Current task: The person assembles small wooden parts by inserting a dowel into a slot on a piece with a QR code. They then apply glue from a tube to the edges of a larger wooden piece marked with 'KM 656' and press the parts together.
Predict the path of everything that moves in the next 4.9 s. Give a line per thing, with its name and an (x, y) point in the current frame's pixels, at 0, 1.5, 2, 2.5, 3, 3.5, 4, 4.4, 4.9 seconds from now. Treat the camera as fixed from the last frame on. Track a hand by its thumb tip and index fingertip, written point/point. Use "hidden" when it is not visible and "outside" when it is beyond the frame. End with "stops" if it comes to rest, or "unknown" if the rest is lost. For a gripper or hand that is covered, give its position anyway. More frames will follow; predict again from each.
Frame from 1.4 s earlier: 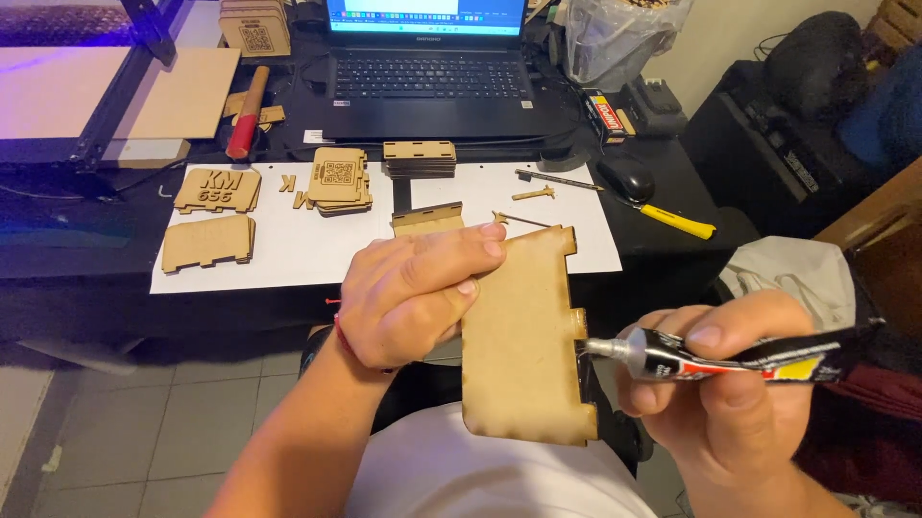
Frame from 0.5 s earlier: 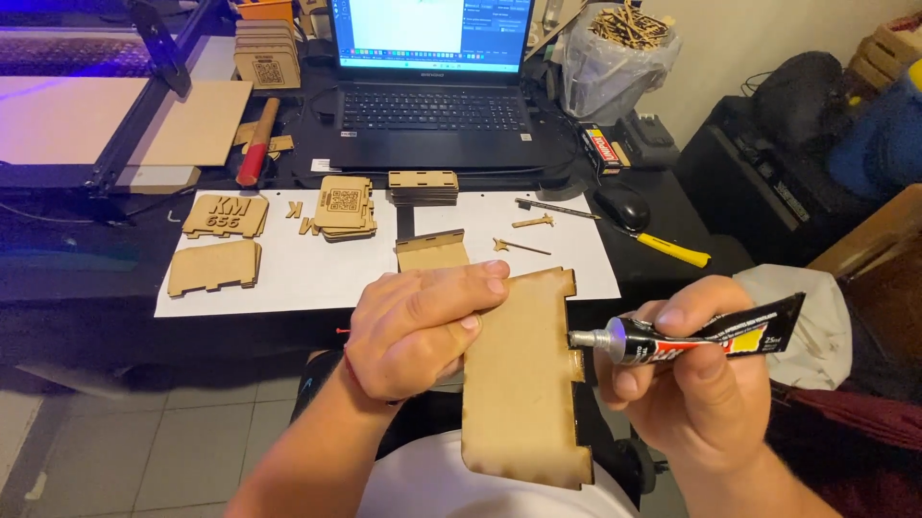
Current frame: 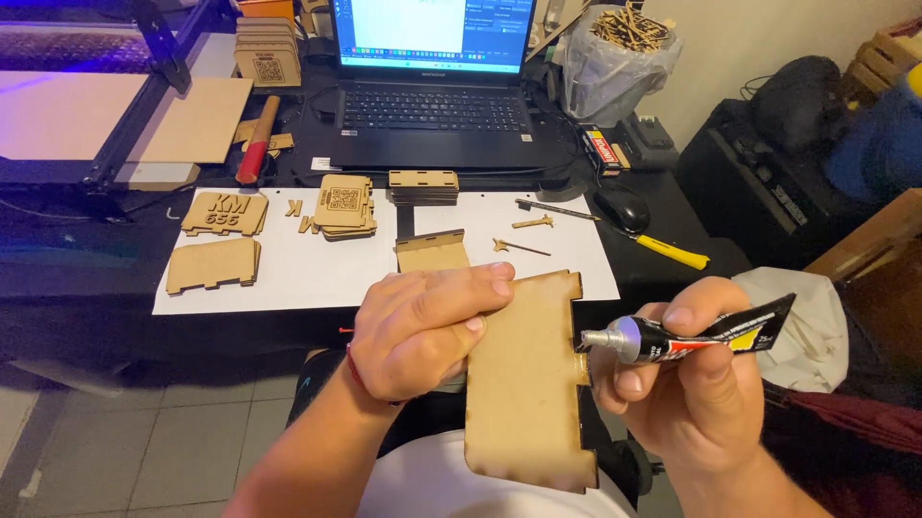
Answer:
wooden panel marked KM 656: (526, 383) (514, 393) (515, 402) (517, 404) (519, 408) (522, 408) (522, 412) (527, 415) (529, 417)
black Unipox glue tube: (691, 337) (677, 332) (652, 382) (648, 369) (650, 400) (648, 364) (656, 375) (657, 370) (677, 379)
left hand: (478, 316)/(478, 326) (483, 322)/(470, 338) (506, 341)/(474, 345) (508, 340)/(477, 348) (504, 337)/(476, 350) (501, 339)/(478, 351) (500, 340)/(480, 353) stops
right hand: (714, 356)/(673, 332) (700, 362)/(668, 330) (629, 400)/(649, 371) (657, 400)/(638, 360) (665, 430)/(647, 385) (655, 390)/(650, 350) (674, 403)/(639, 381) (708, 394)/(645, 388) (728, 411)/(665, 394)

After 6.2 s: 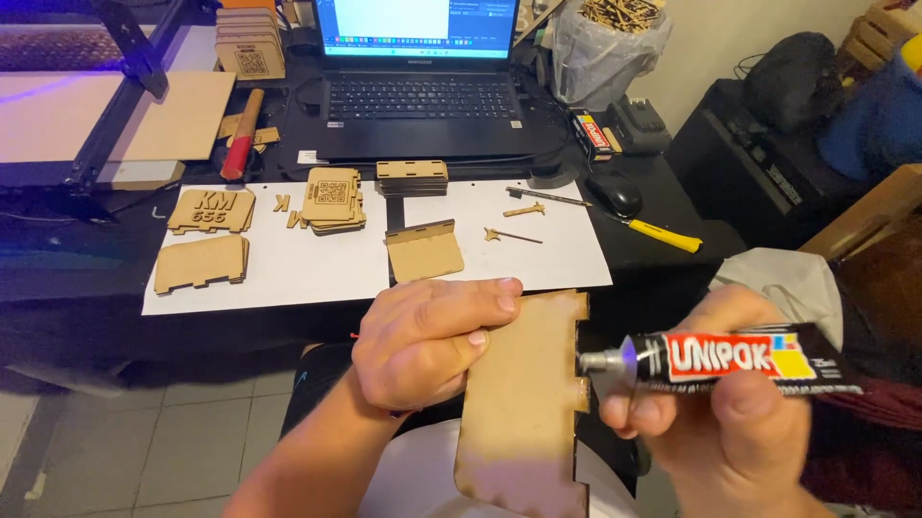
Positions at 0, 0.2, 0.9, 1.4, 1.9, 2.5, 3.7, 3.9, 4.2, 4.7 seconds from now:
wooden panel marked KM 656: (521, 403) (525, 405) (534, 411) (536, 412) (535, 408) (526, 406) (538, 403) (527, 399) (501, 360) (498, 337)
black Unipox glue tube: (716, 358) (757, 357) (718, 333) (724, 326) (742, 412) (730, 416) (713, 365) (708, 380) (691, 411) (680, 387)
left hand: (484, 324)/(474, 348) (474, 333)/(475, 348) (473, 336)/(479, 356) (476, 340)/(478, 360) (479, 336)/(481, 354) (476, 335)/(477, 349) (483, 330)/(487, 347) (492, 323)/(489, 347) (530, 351)/(497, 344) (547, 325)/(530, 345)
right hand: (735, 383)/(681, 361) (773, 374)/(727, 340) (722, 335)/(679, 329) (725, 324)/(691, 316) (715, 415)/(732, 375) (697, 425)/(710, 383) (727, 379)/(691, 351) (702, 397)/(707, 357) (658, 406)/(688, 377) (631, 365)/(661, 355)

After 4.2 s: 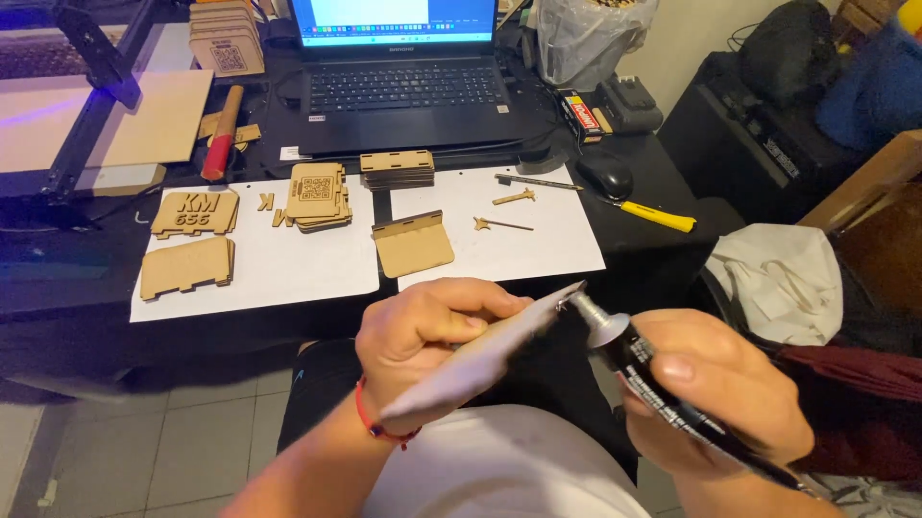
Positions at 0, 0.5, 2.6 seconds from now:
wooden panel marked KM 656: (483, 354) (482, 329) (451, 237)
black Unipox glue tube: (677, 399) (665, 374) hidden
left hand: (513, 343)/(478, 337) (531, 315)/(514, 336) (447, 308)/(425, 283)
right hand: (644, 394)/(673, 363) (616, 353)/(645, 341) (712, 91)/(669, 87)

